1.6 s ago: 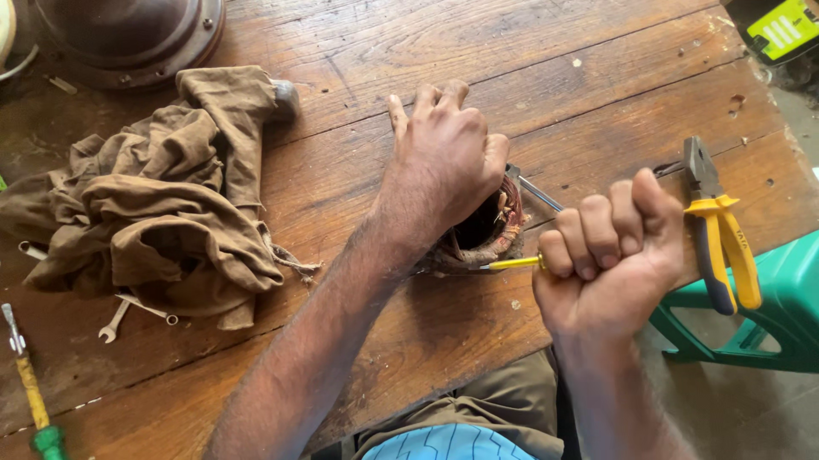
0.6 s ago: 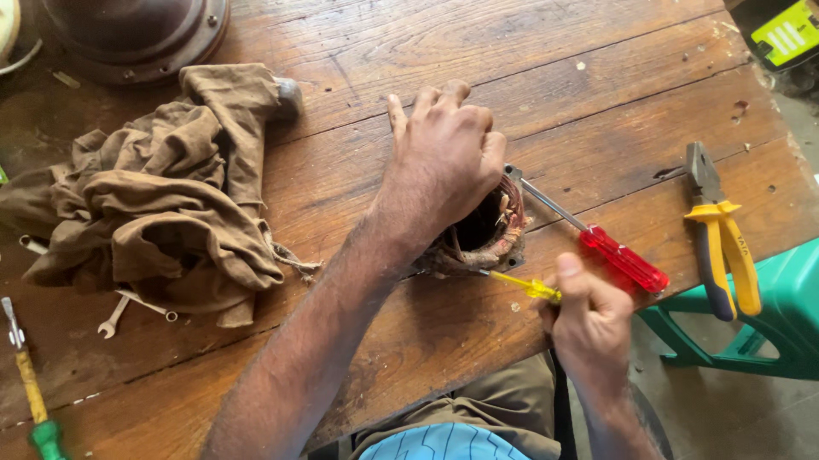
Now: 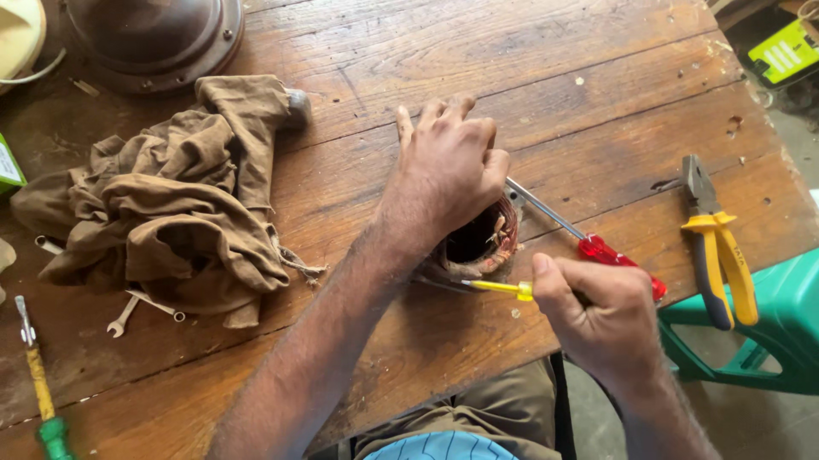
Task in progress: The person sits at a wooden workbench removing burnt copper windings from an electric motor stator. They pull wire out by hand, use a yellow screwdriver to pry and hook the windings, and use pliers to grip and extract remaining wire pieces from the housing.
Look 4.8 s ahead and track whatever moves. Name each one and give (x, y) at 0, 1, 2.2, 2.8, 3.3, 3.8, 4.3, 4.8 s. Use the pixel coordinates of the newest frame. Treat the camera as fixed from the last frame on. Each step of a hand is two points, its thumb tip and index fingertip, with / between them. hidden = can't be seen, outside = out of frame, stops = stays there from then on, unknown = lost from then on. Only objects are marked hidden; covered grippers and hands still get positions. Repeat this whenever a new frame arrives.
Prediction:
motor stator with copper windings: (471, 238) (476, 254) (464, 231) (455, 230) (455, 226) (456, 224) (471, 222) (481, 225)
small yellow screwdriver: (520, 290) (530, 264) (554, 225) (552, 225) (554, 228) (571, 235) (580, 237) (609, 238)
left hand: (488, 152)/(475, 160) (518, 171)/(505, 182) (453, 291)/(449, 246) (454, 301)/(436, 280) (452, 298)/(443, 297) (465, 288)/(460, 288) (509, 280)/(494, 275) (489, 285)/(469, 261)
right hand: (541, 266)/(557, 303) (534, 138)/(528, 186) (569, 238)/(576, 221) (565, 241)/(573, 225) (568, 242)/(575, 226) (598, 248)/(601, 231) (610, 245)/(616, 234) (594, 247)/(617, 230)

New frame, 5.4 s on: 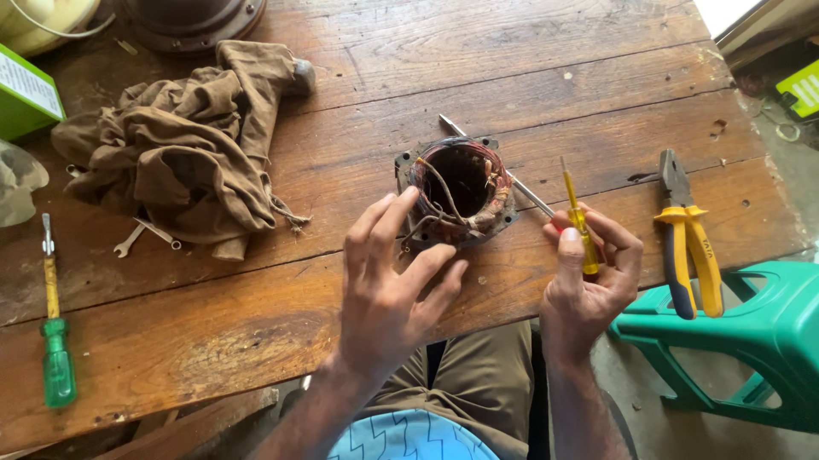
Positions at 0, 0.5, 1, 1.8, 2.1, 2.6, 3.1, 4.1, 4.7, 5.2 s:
motor stator with copper windings: (454, 192) (454, 192) (454, 192) (454, 192) (454, 192) (454, 192) (454, 192) (467, 205) (469, 206) (481, 206)
small yellow screwdriver: (578, 221) (569, 218) (576, 224) (571, 254) (587, 256) (635, 253) (642, 247) (606, 202) stops
crumpled brown cloth: (183, 148) (183, 148) (183, 148) (183, 148) (183, 148) (198, 122) (214, 132) (187, 133) stops
left hand: (460, 268)/(444, 254) (454, 264)/(452, 248) (454, 264)/(451, 248) (474, 255)/(466, 230) (385, 193)/(321, 152) (147, 69)/(124, 121) (220, 99)/(167, 100) (470, 205)/(466, 204) (493, 199)/(488, 187) (503, 175)/(494, 177)
right hand: (574, 231)/(587, 216) (579, 235)/(585, 217) (586, 238)/(597, 224) (564, 269)/(573, 253) (584, 270)/(593, 259) (632, 271)/(645, 265) (632, 253)/(653, 237) (580, 261)/(603, 235) (565, 253)/(582, 227) (593, 262)/(611, 240)

